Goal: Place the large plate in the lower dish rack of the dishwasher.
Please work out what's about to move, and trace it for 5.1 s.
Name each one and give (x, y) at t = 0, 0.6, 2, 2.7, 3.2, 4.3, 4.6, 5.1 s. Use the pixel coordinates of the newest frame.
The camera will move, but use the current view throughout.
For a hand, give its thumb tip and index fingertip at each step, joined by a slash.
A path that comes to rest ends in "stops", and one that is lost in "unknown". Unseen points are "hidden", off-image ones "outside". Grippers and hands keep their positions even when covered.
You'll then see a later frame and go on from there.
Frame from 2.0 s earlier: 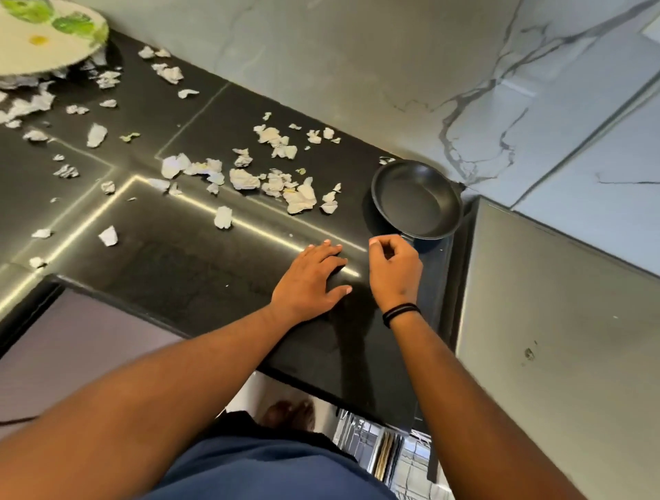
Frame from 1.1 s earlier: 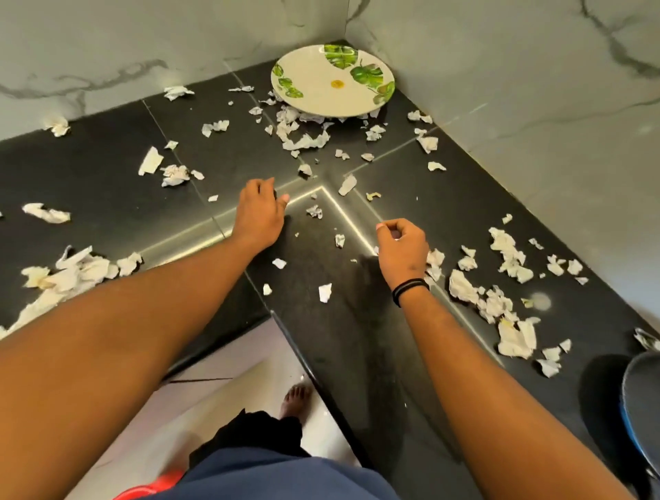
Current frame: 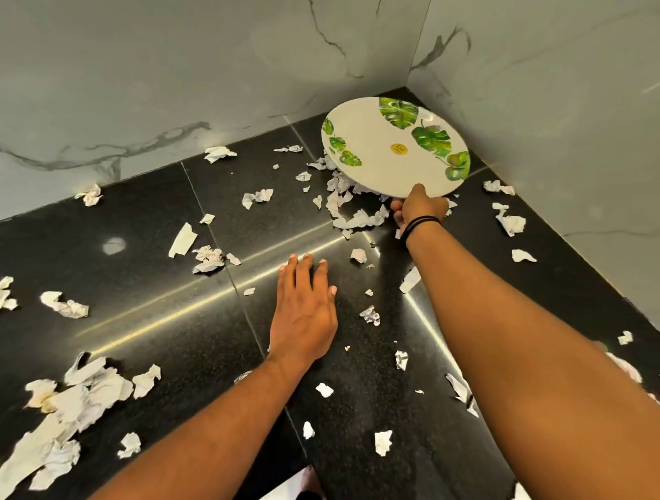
large white plate with green leaf pattern: (396, 147) (413, 253) hidden hidden outside outside outside outside
left hand: (328, 287)/(318, 264) (310, 302)/(317, 292) unknown
right hand: (418, 194)/(413, 191) (499, 341)/(487, 347) unknown

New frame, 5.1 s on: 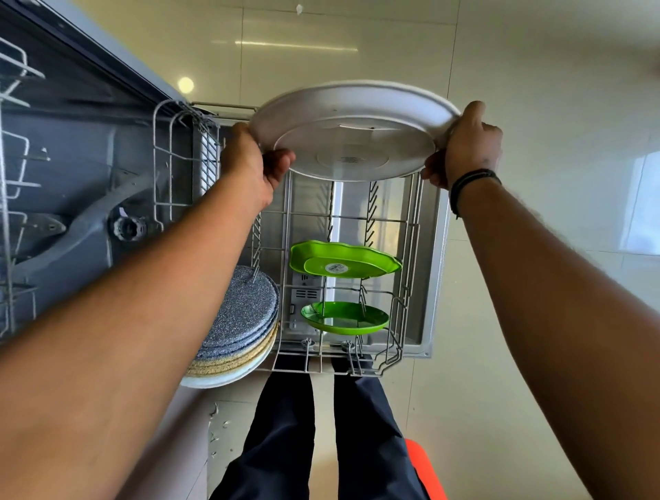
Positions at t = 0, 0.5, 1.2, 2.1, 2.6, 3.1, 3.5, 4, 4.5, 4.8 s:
large white plate with green leaf pattern: (355, 132) (365, 117) (343, 142) (340, 131) (335, 131) (353, 147) (354, 155) (384, 112) (349, 135) (319, 121)
left hand: (247, 130)/(275, 138) (252, 98)/(296, 131) (246, 120)/(283, 155) (278, 127)/(285, 146) (274, 110)/(259, 118) (267, 115)/(272, 130) (276, 103)/(279, 132) (329, 37)/(288, 81) (336, 151)/(325, 170) (340, 141)/(334, 142)
right hand: (476, 112)/(444, 138) (476, 118)/(450, 133) (442, 131)/(418, 143) (403, 172)/(404, 168) (403, 152)/(412, 126) (410, 165)/(426, 148) (417, 173)/(429, 158) (483, 138)/(484, 130) (384, 63)/(381, 51) (332, 157)/(352, 126)

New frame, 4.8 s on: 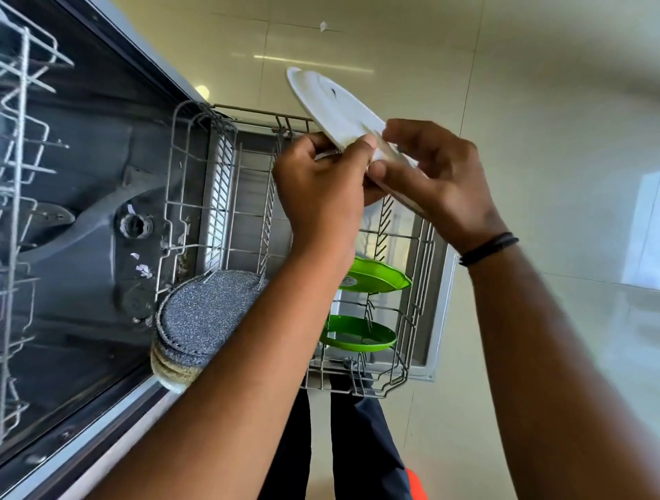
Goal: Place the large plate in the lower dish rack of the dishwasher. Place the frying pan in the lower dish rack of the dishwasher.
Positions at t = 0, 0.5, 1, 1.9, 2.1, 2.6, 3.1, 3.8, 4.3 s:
large white plate with green leaf pattern: (351, 126) (372, 166) (368, 176) (370, 172) stops
left hand: (369, 148)/(363, 149) (343, 145)/(343, 146) (335, 151)/(343, 157) (262, 138)/(277, 154) (261, 199)/(274, 226) (169, 395)/(199, 378) outside unknown
right hand: (363, 163)/(381, 134) (415, 158)/(386, 146) (405, 170)/(395, 166) (417, 205)/(462, 172) (401, 240)/(442, 209) (287, 361)/(305, 328) unknown

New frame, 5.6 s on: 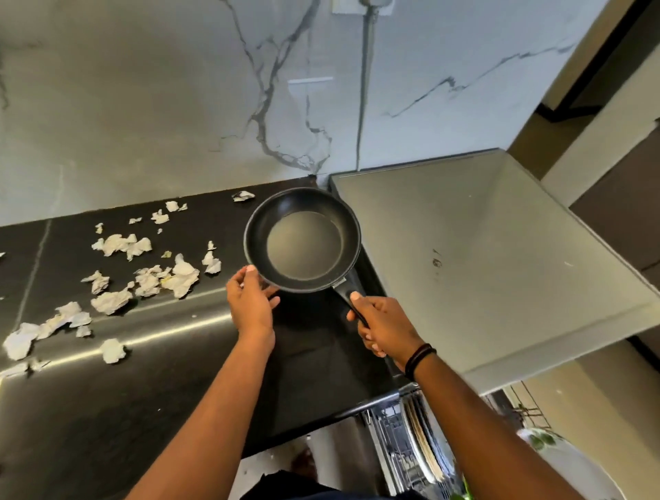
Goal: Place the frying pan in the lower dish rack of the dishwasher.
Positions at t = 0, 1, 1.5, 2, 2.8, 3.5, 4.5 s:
black and blue frying pan: (303, 239) (626, 410) (587, 465) (520, 450) (498, 444) (492, 439) (498, 435)
left hand: (250, 268)/(253, 267) (600, 392)/(606, 394) (633, 477)/(587, 441) (528, 413)/(522, 435) (513, 423)/(502, 429) (498, 412)/(491, 424) (498, 408)/(500, 415)
right hand: (355, 292)/(350, 319) outside outside outside outside/(541, 497) outside/(531, 494) outside/(554, 490)

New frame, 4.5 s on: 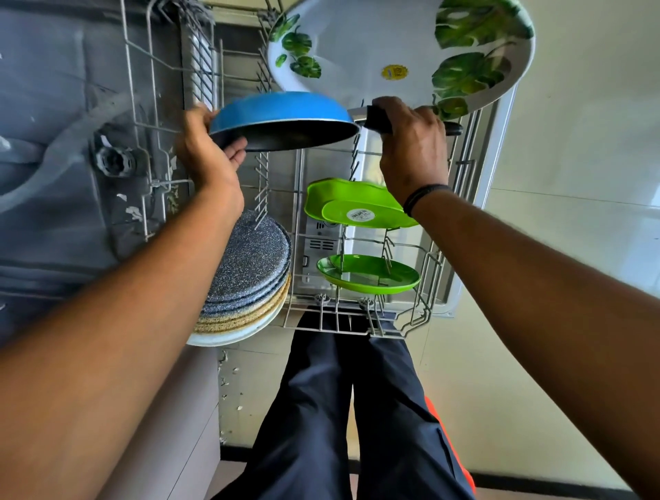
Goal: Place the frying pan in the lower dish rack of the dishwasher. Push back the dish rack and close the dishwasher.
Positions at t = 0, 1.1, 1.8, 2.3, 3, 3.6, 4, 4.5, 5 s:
black and blue frying pan: (284, 122) (304, 140) stops
left hand: (209, 113)/(226, 118) (217, 151)/(235, 169) outside outside outside outside (591, 242)/(603, 247) (451, 239)/(464, 236) (438, 238)/(449, 233)
right hand: (400, 134)/(381, 106) (405, 188)/(409, 148) unknown

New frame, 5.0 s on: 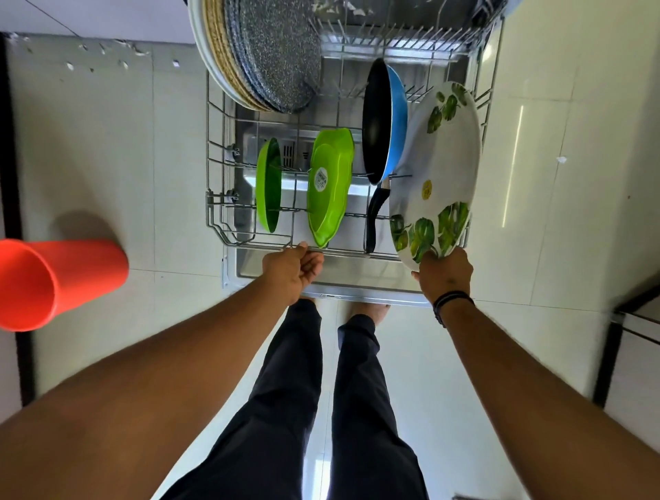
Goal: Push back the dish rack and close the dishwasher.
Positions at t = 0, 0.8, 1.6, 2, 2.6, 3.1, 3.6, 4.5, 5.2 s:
lower wire dish rack: (345, 139) (348, 66) outside outside outside outside outside hidden hidden
stainless steel dishwasher door: (353, 194) (353, 194) (353, 194) (353, 194) (353, 194) (353, 194) (353, 194) (363, 181) (359, 186)
left hand: (307, 246)/(313, 253) (310, 180)/(316, 185) (319, 74)/(328, 71) (328, 44)/(332, 25) outside outside (309, 139)/(314, 140) (243, 291)/(263, 292) (237, 294)/(262, 281)
right hand: (426, 250)/(430, 245) (428, 189)/(429, 186) (427, 76)/(450, 55) (427, 25)/(453, 0) outside outside (391, 150)/(393, 131) (296, 293)/(293, 262) (316, 301)/(295, 266)

